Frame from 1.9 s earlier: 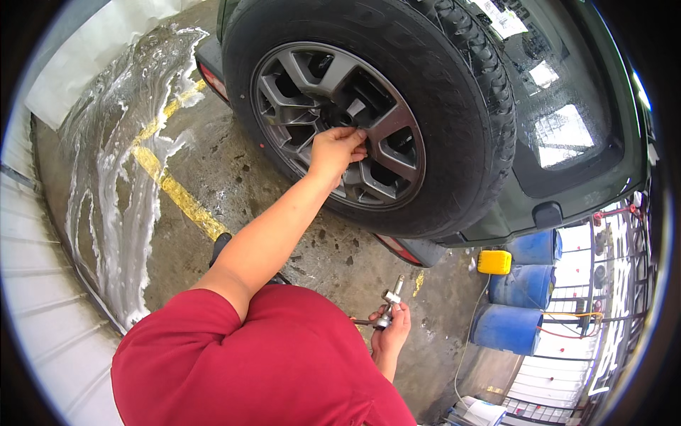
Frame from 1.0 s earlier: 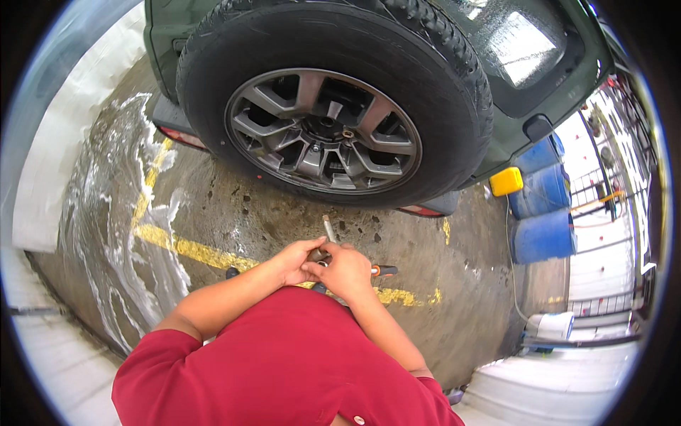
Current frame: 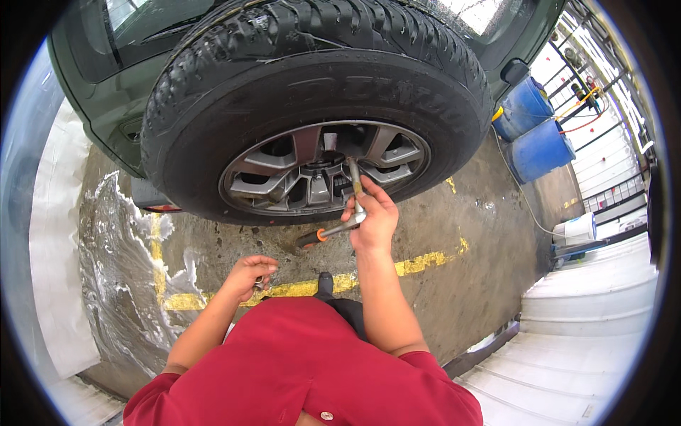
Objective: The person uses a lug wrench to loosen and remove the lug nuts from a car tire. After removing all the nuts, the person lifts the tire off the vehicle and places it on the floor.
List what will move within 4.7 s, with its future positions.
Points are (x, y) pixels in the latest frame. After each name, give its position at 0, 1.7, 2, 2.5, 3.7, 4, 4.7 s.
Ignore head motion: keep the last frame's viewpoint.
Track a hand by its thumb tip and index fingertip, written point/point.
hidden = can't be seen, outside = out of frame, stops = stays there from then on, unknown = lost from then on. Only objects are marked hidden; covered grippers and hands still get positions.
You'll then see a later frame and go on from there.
ratchet lug wrench with socket extension: (356, 213) (357, 211) (380, 217) (357, 223) (354, 215) (347, 213) (342, 222)
handful of chrome lug nuts: (259, 283) hidden hidden hidden (333, 237) (328, 234) hidden
left hand: (274, 268)/(276, 266) (362, 247)/(376, 233) (360, 253)/(375, 243) (354, 251)/(367, 242) (361, 244)/(351, 223) (360, 226)/(345, 210) (344, 215)/(337, 220)
right hand: (359, 193)/(360, 177) (345, 206)/(358, 190) (355, 206)/(368, 190) (345, 224)/(377, 211) (357, 236)/(355, 226) (362, 231)/(360, 220) (399, 241)/(387, 223)

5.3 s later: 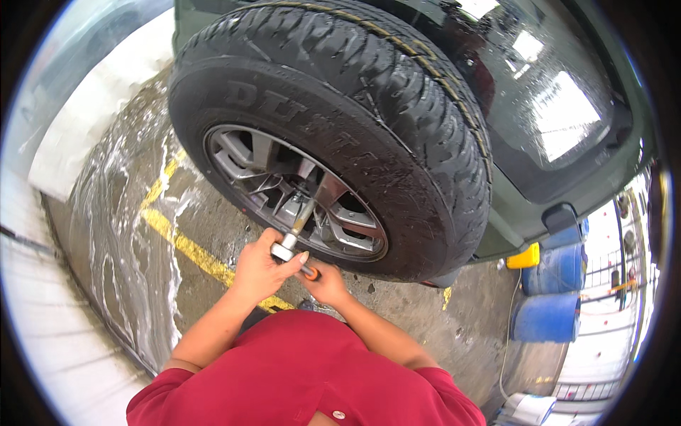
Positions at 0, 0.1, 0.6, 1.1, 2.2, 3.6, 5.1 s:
ratchet lug wrench with socket extension: (286, 248) (285, 248) (280, 241) (283, 242) (303, 263) (273, 227) (259, 229)
left hand: (303, 255)/(280, 249) (304, 259)/(277, 248) (294, 243)/(273, 241) (299, 241)/(282, 243) (284, 236)/(290, 251) (180, 299)/(184, 300) (176, 270)/(176, 271)
right hand: (298, 278)/(304, 275) (278, 265)/(283, 264) (306, 271)/(310, 285) (313, 278)/(328, 296) (360, 305)/(360, 281) (254, 230)/(269, 218) (241, 232)/(253, 222)

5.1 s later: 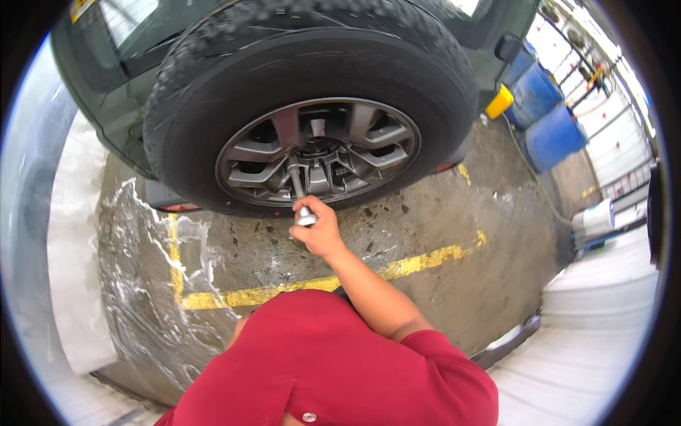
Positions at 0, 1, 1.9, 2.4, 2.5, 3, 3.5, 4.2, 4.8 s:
ratchet lug wrench with socket extension: (304, 213) (299, 201) (300, 226) (292, 206) (303, 203) (290, 205) (292, 210) (323, 215) (293, 171)
left hand: (252, 320)/(252, 322) (228, 294)/(225, 287) (259, 238)/(251, 218) (281, 211)/(281, 191) (282, 212)/(288, 193) (283, 231)/(278, 203) (301, 193)/(291, 189) (296, 183)/(283, 177) (307, 183)/(294, 174)
right hand: (292, 228)/(295, 212) (282, 212)/(289, 196) (282, 237)/(287, 222) (288, 217)/(292, 203) (289, 216)/(293, 199) (273, 222)/(286, 204) (325, 246)/(322, 241) (351, 234)/(358, 228) (322, 231)/(313, 222)

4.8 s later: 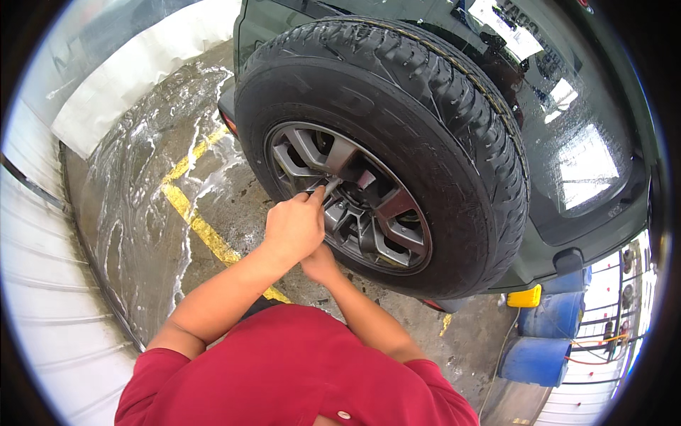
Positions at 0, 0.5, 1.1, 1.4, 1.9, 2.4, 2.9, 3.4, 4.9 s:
ratchet lug wrench with socket extension: (322, 192) (307, 231) (311, 232) (305, 222) (309, 230) (299, 231) (308, 247) (309, 238) (314, 259)
left hand: (319, 209)/(319, 193) (314, 197)/(318, 189) (323, 200)/(311, 190) (330, 191)/(338, 197) (332, 194)/(332, 200) (323, 201)/(333, 200) (326, 228)/(322, 234) (298, 236)/(306, 228) (311, 227)/(307, 216)
right hand: (298, 253)/(300, 240) (345, 273)/(355, 259) (347, 271)/(353, 256) (311, 255)/(316, 248) (317, 251)/(327, 245) (274, 226)/(304, 217) (290, 247)/(313, 239) (291, 235)/(308, 239) (324, 287)/(327, 281)

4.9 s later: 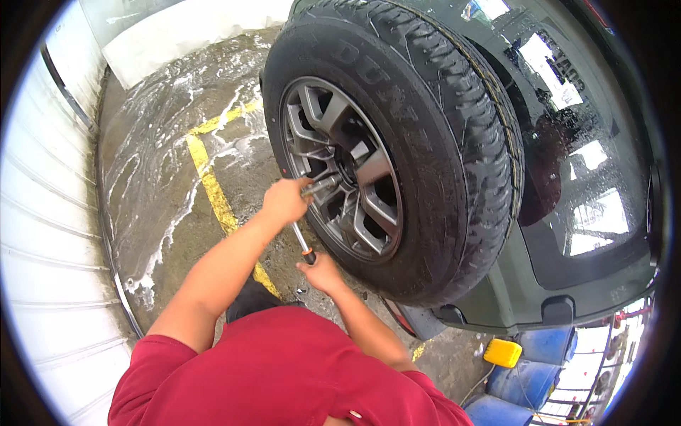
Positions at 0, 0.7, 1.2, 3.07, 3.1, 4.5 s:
ratchet lug wrench with socket extension: (299, 230) (323, 213) (294, 217) (295, 226) (295, 225) (296, 215)
left hand: (307, 196)/(307, 185) (318, 211)/(319, 202) (311, 201)/(317, 207) (334, 212)/(324, 207) (334, 211)/(324, 205) (339, 210)/(330, 204)
right hand: (300, 262)/(306, 259) (293, 246)/(301, 244) (313, 249)/(317, 244) (296, 259)/(301, 250) (295, 257)/(299, 248) (282, 199)/(298, 210)

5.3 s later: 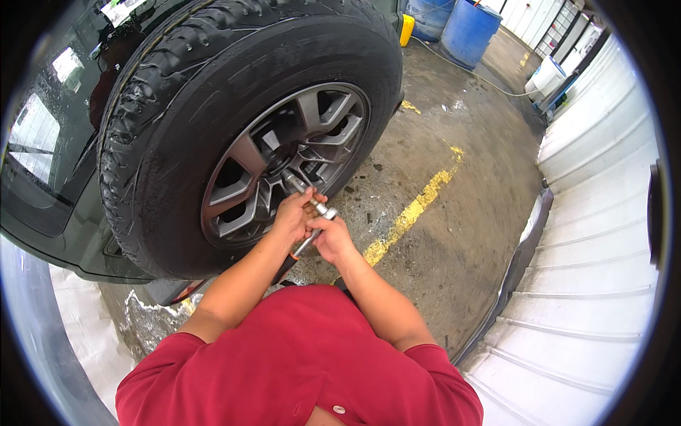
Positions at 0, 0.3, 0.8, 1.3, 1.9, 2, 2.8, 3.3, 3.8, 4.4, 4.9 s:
ratchet lug wrench with socket extension: (323, 214) (320, 213) (316, 210) (312, 215) (318, 217) (318, 214) (326, 214) (328, 216) (335, 220) (373, 211) (400, 198)
left hand: (310, 187)/(315, 191) (309, 186)/(309, 193) (302, 183)/(302, 187) (300, 188)/(302, 192) (304, 188)/(305, 192) (302, 187)/(307, 190) (309, 185)/(312, 191) (307, 186)/(309, 194) (301, 187)/(310, 191) (288, 185)/(295, 182) (287, 178)/(288, 180)
right hand: (311, 222)/(312, 216) (323, 221)/(327, 213) (319, 217)/(323, 209) (315, 226)/(316, 216) (307, 225)/(308, 219) (307, 226)/(308, 220) (323, 224)/(328, 217) (324, 226)/(327, 216) (335, 226)/(332, 214) (363, 223)/(367, 206) (396, 213)/(393, 197)

